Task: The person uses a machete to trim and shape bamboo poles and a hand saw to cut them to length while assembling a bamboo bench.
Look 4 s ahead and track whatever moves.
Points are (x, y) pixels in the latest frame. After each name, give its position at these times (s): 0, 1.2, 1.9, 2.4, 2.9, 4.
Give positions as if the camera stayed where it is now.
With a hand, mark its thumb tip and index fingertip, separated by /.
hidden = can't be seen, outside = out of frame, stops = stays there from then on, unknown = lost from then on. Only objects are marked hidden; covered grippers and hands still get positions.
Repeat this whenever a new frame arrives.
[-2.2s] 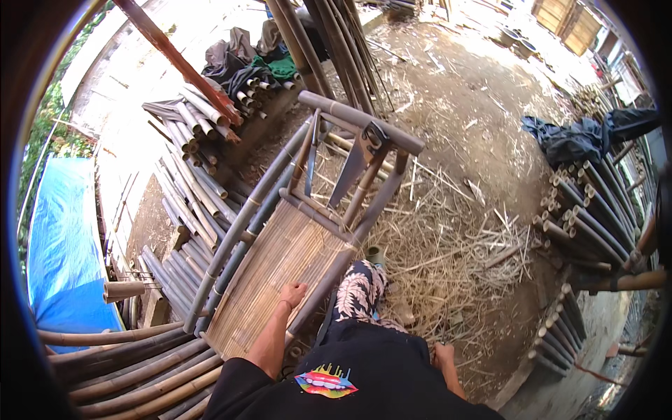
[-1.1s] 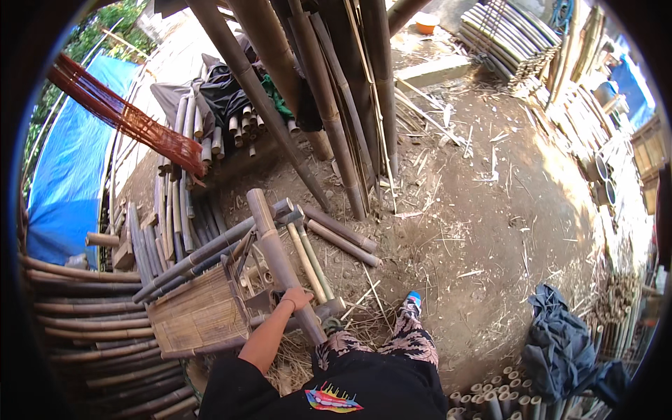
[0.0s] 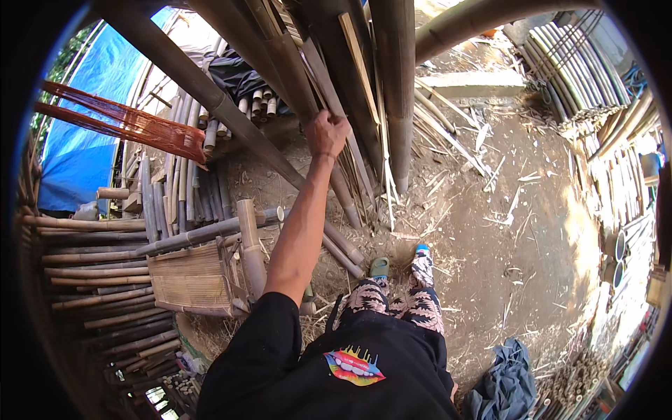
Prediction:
machete: hidden (507, 312) (497, 339) (497, 329) (507, 266) (421, 285)
long split bamboo strip: hidden hidden (357, 141) (349, 144) (327, 174) (308, 381)
short grey bamboo slat: (338, 113) (317, 122) (311, 123) (311, 123) (311, 123) hidden
left hand: (339, 117)/(333, 119) (309, 107)/(292, 109) (381, 139)/(372, 147) (378, 170)/(367, 165) (332, 167)/(333, 175) (222, 418)/(221, 406)
right hand: (443, 372)/(441, 378) (497, 311)/(497, 315) (495, 336)/(494, 341) (492, 326)/(491, 331) (500, 288)/(501, 284) (435, 308)/(435, 291)

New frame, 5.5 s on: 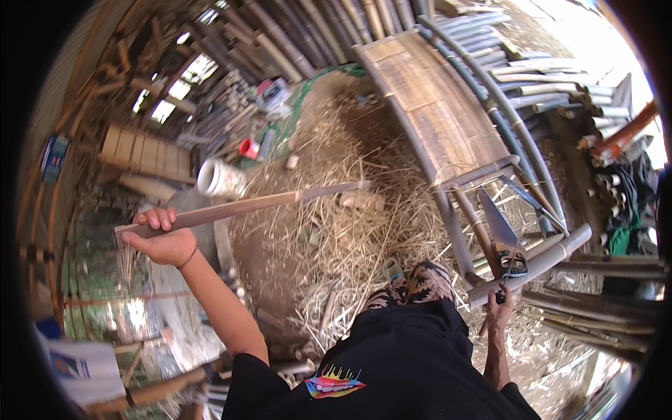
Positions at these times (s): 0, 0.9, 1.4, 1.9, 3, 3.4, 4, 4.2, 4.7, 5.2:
machete: (501, 286) (483, 207) (446, 207) (390, 92) (310, 30) (309, 33) (315, 54) (328, 66) (340, 62) (358, 105)
long split bamboo strip: (247, 206) (325, 40) (362, 0) outside (315, 35) (310, 37) (318, 46) (339, 54) (333, 41) (340, 37)
left hand: (121, 236)/(143, 220) outside outside outside (320, 36)/(326, 23) (315, 36)/(325, 23) (327, 13)/(368, 20) (379, 47)/(397, 52) (354, 33)/(363, 35) (363, 32)/(368, 33)
right hand: (492, 291)/(498, 284) (470, 212)/(476, 221) (431, 204)/(430, 210) (363, 87)/(370, 98) (279, 44)/(293, 48) (278, 46)/(288, 53) (291, 56)/(299, 71) (312, 65)/(317, 80) (324, 58)/(324, 74) (351, 99)/(349, 110)

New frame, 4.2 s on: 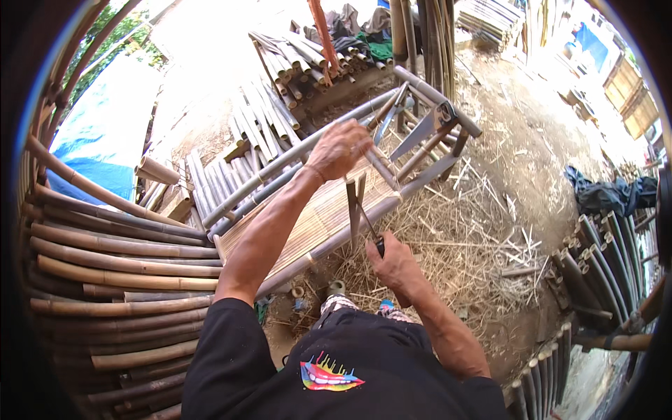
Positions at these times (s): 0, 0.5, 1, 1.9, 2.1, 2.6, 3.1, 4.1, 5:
machete: (369, 223) (374, 198) (362, 246) (399, 262) (388, 264) (383, 296) (386, 299) (448, 320) (442, 338)
long split bamboo strip: (354, 208) (353, 195) (331, 202) (393, 209) (387, 201) (394, 219) (388, 256) (275, 236) (335, 192)
long split bamboo strip: hidden hidden hidden (429, 206) (391, 202) (332, 216) (311, 212) (273, 206) (309, 176)
left hand: (370, 143)/(369, 134) (377, 138)/(372, 139) (365, 141)/(359, 141) (413, 208)/(407, 211) (405, 210)/(398, 210) (396, 220)/(396, 217) (391, 214)/(386, 217) (192, 229)/(205, 229) (366, 196)/(376, 195)
right hand: (370, 241)/(380, 245) (364, 220)/(382, 225) (355, 253)/(365, 259) (399, 272)/(404, 275) (386, 272)/(391, 279) (372, 304)/(376, 309) (379, 307)/(381, 313) (440, 332)/(442, 338) (423, 350)/(421, 357)

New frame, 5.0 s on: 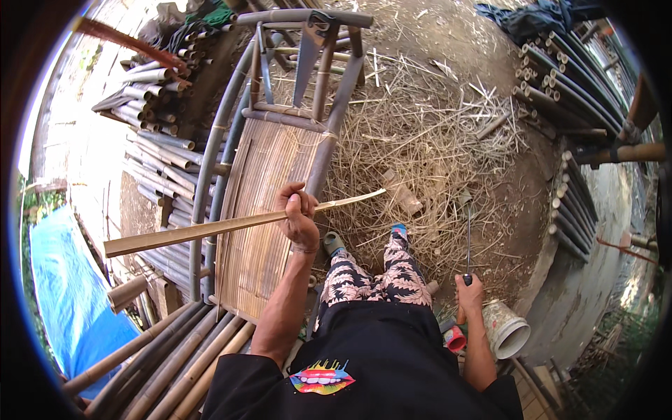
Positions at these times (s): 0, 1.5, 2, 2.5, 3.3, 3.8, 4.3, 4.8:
machete: (468, 252) (417, 200) (388, 196) (410, 201) (386, 153) (186, 180) (202, 257) (236, 144)
long split bamboo strip: (257, 219) (430, 167) (399, 172) (387, 182) (304, 251) (202, 238) (189, 210) (255, 193)
left hand: (291, 195)/(301, 185) (420, 170)/(400, 191) (382, 162)/(376, 178) (380, 160)/(367, 179) (301, 309)/(293, 292) (222, 283)/(234, 279) (224, 286)/(222, 274) (269, 307)/(262, 293)
right hand: (458, 276)/(461, 282) (427, 218)/(431, 220) (405, 209)/(408, 209) (411, 211)/(413, 213) (363, 162)/(364, 170) (204, 208)/(218, 178) (218, 265)/(234, 240) (268, 166)/(295, 157)

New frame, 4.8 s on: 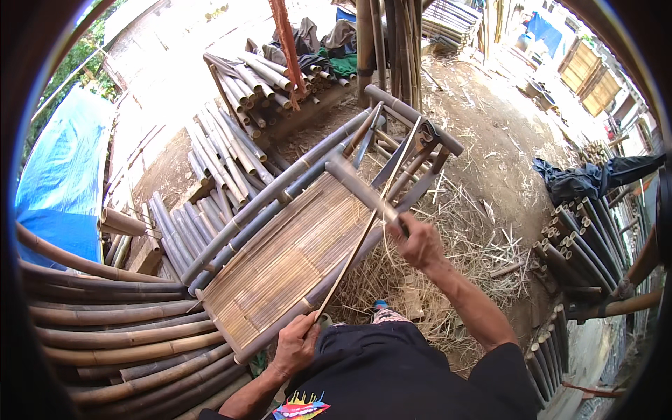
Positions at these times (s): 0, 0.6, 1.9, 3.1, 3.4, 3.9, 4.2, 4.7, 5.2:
machete: (370, 197) (486, 177) (430, 184) (409, 197) (425, 180) (510, 175) (442, 173) (404, 204) (483, 166)
long split bamboo strip: (362, 239) (384, 266) (394, 249) (385, 264) (398, 266) (397, 281) (369, 250) (395, 243) (414, 267)
left hand: (318, 328)/(319, 314) (324, 358)/(328, 347) (341, 342)/(347, 328) (345, 323)/(359, 310) (345, 338)/(358, 324) (318, 369)/(336, 359) (347, 300)/(356, 296) (375, 294)/(380, 285) (351, 353)/(357, 341)
right hand: (389, 228)/(400, 231) (483, 176)/(483, 191) (439, 217)/(437, 222) (424, 225)/(433, 229) (435, 215)/(443, 219) (501, 177)/(501, 193) (457, 209)/(461, 213) (422, 234)/(431, 231) (490, 188)/(490, 198)

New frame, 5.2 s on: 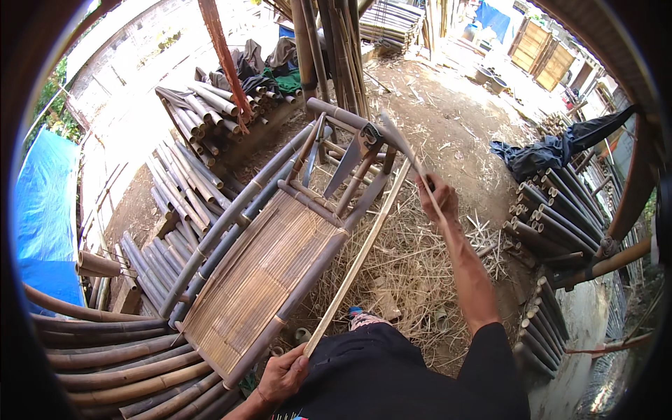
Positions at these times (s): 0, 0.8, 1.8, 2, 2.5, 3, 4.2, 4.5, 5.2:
machete: (412, 160) (384, 203) (393, 169) (357, 202) (437, 146) (479, 150) (368, 190) (377, 186) (413, 172)
long split bamboo strip: (352, 271) (316, 249) (364, 224) (357, 209) (366, 246) (338, 251) (352, 232) (350, 242) (314, 264)
left hand: (303, 362)/(310, 350) (321, 269)/(322, 264) (305, 329)/(306, 321) (289, 339)/(290, 331) (268, 366)/(267, 361) (279, 352)/(283, 345) (284, 348)/(290, 336) (273, 370)/(280, 361) (295, 378)/(297, 373)
right hand: (421, 180)/(427, 190) (359, 213)/(356, 223) (395, 196)/(406, 207) (383, 212)/(396, 215) (445, 165)/(452, 179) (479, 153)/(483, 165) (391, 213)/(397, 216) (401, 201)/(405, 208) (413, 180)/(422, 191)

